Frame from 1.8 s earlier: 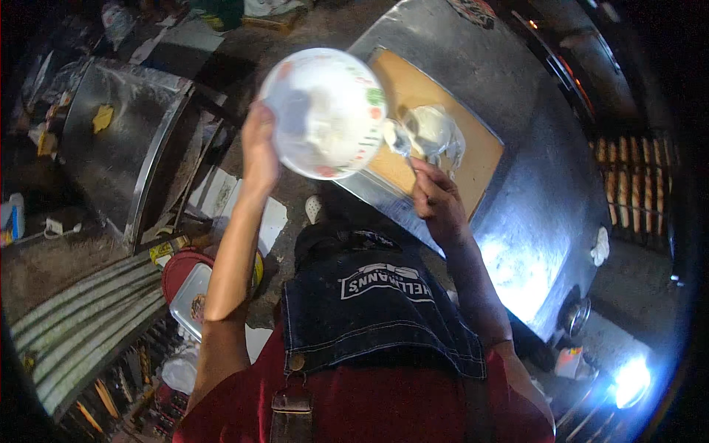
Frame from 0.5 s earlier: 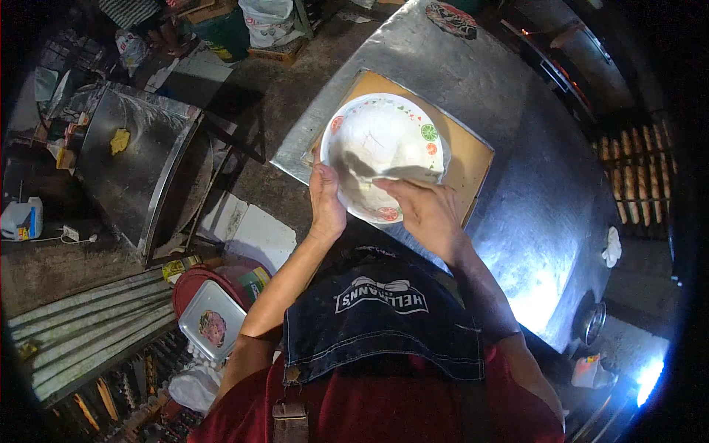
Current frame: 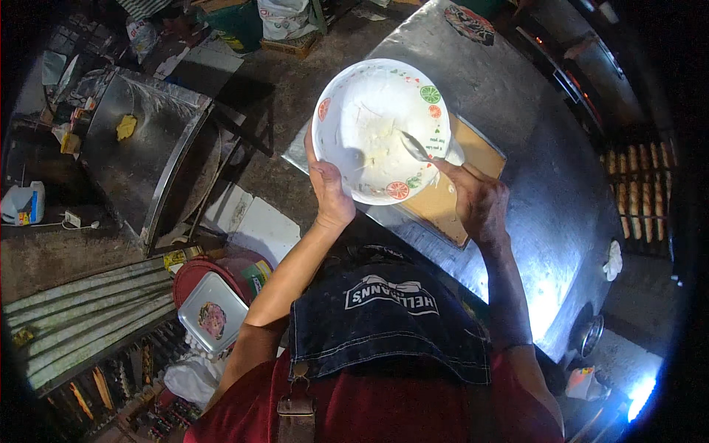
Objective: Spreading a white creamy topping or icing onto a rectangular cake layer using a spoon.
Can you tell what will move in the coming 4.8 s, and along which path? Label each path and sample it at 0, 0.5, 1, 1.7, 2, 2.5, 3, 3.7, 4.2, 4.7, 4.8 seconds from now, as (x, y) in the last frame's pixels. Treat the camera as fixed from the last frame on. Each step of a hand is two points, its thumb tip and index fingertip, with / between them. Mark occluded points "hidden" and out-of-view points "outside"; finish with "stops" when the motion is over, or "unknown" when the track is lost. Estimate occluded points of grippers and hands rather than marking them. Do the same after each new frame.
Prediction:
white bowl with fruit-patterned rim: (380, 131) (356, 121) (363, 125) (298, 158) (307, 154) (329, 151) (354, 148) (396, 147) (389, 138) (417, 152) (424, 156)
metal spoon: (424, 155) (352, 178) (355, 153) (453, 186) (445, 204) (459, 202) (422, 177) (410, 169) (438, 135) (433, 159) (433, 151)
left hand: (318, 164)/(321, 117) (312, 173)/(310, 116) (315, 178)/(308, 121) (245, 190)/(249, 164) (255, 176)/(261, 156) unknown
right hand: (447, 185)/(432, 167) (372, 194)/(363, 180) (376, 167)/(366, 154) (459, 209)/(457, 196) (459, 221)/(456, 215) (462, 223)/(463, 215) (453, 198)/(443, 182) (441, 186)/(425, 163) (468, 172)/(453, 158) (455, 193)/(445, 171) (454, 184)/(445, 159)

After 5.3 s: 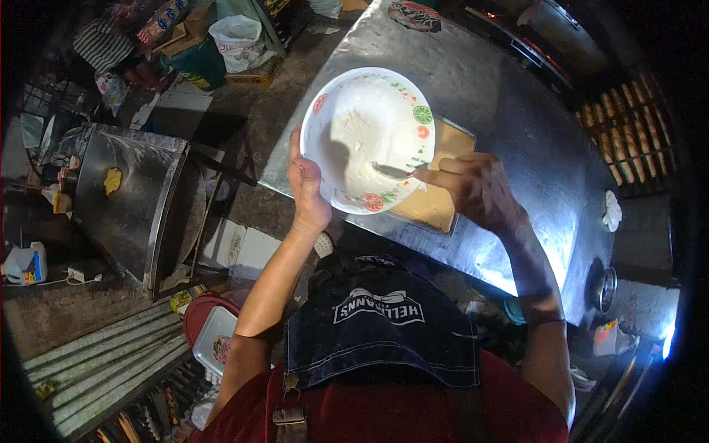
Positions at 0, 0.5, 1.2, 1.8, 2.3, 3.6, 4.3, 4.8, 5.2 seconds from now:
white bowl with fruit-patterned rim: (368, 140) (322, 134) (329, 154) (265, 172) (300, 127) (374, 53) stops
metal spoon: (403, 174) (394, 163) (384, 151) (426, 210) (421, 219) (378, 180) (343, 142) (329, 153) (329, 145)
left hand: (300, 161)/(314, 119) (277, 179)/(290, 122) (280, 188)/(277, 158) (217, 204)/(227, 184) (241, 141)/(262, 127) (281, 150)/(271, 131) (280, 144)/(268, 129) stops
right hand: (448, 171)/(430, 166) (434, 174)/(414, 166) (406, 183)/(390, 168) (434, 225)/(437, 219) (428, 238)/(428, 230) (372, 194)/(374, 189) (354, 153)/(357, 151) (341, 160)/(344, 157) (337, 159)/(339, 154)

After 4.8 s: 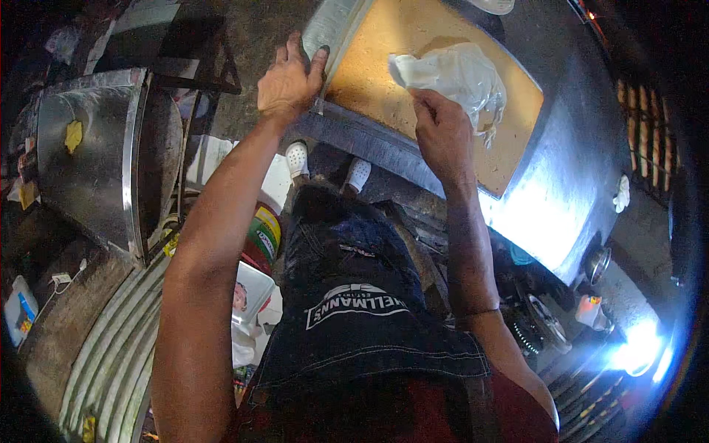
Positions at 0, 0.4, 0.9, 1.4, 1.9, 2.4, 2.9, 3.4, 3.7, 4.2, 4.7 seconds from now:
metal spoon: (404, 83) (404, 71) (438, 92) (401, 97) (406, 78) (382, 57) (403, 83) (384, 90) (396, 79) (402, 76) (469, 107)
left hand: (324, 53)/(291, 36) (324, 53)/(292, 38) (330, 53)/(302, 36) (329, 50)/(305, 38) (326, 45)/(304, 33) (313, 71)/(301, 44) (317, 71)/(305, 47) (311, 72)/(299, 47) (313, 69)/(302, 45) (314, 69)/(304, 45) (311, 67)/(298, 44)
right hand: (426, 99)/(422, 91) (418, 93)/(413, 84) (447, 114)/(444, 103) (400, 114)/(398, 103) (420, 94)/(418, 86) (392, 74)/(392, 70) (417, 102)/(413, 96) (411, 102)/(406, 94) (410, 98)/(407, 88) (418, 94)/(414, 84) (477, 123)/(470, 110)

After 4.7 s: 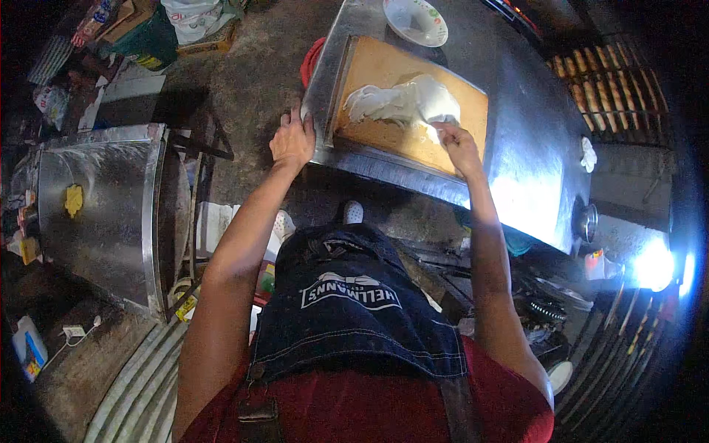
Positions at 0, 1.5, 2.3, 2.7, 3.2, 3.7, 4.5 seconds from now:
metal spoon: (432, 124) (358, 135) (439, 128) (393, 127) (397, 121) (357, 139) (388, 143)
right hand: (441, 134)/(433, 126) (378, 151)/(374, 141) (442, 131)/(434, 123) (408, 141)/(402, 132) (408, 133)/(402, 127) (366, 167)/(365, 151) (393, 156)/(390, 147)

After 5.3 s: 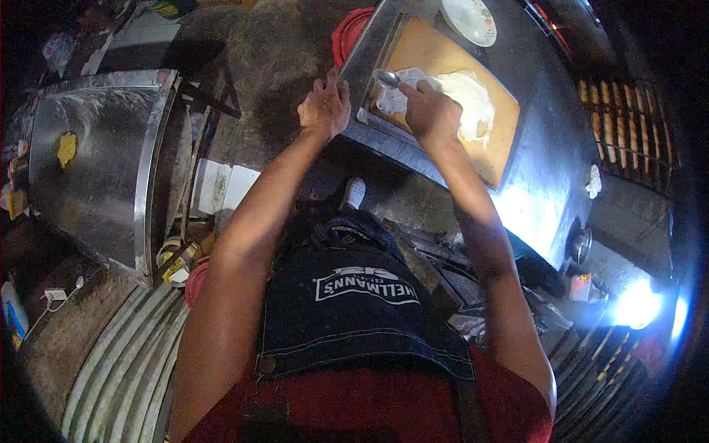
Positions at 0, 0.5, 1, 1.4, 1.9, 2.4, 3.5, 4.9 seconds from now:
metal spoon: (393, 82) (448, 105) (396, 125) (412, 119) (393, 118) (459, 119) (443, 129) (391, 125)
left hand: (344, 86)/(332, 70) (343, 90)/(334, 73) (346, 84)/(333, 70) (349, 83)/(336, 69) (350, 86)/(338, 71) (342, 91)/(333, 73) (333, 83)/(316, 72) (347, 82)/(333, 73)
right hand: (416, 100)/(403, 89) (456, 121)/(452, 113) (407, 145)/(405, 135) (419, 142)/(417, 129) (399, 144)/(402, 128) (469, 143)/(466, 133) (457, 147)/(450, 137) (399, 151)/(397, 134)

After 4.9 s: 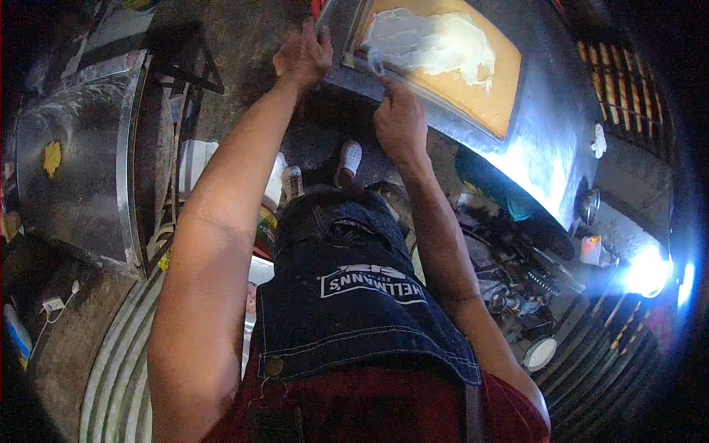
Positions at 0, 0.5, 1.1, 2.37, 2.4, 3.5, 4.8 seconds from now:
metal spoon: (379, 70) (477, 67) (430, 82) (444, 77) (454, 75) (442, 94) (486, 55)
left hand: (326, 32)/(311, 27) (318, 34)/(298, 26) (315, 34)/(294, 26) (315, 36)/(296, 31) (315, 35)/(295, 31) (309, 31)/(281, 26) (301, 35)/(274, 33)
right hand: (392, 97)/(387, 80) (492, 80)/(486, 71) (442, 101)/(435, 89) (456, 100)/(455, 86) (468, 97)/(465, 84) (456, 109)/(446, 98) (504, 63)/(495, 54)

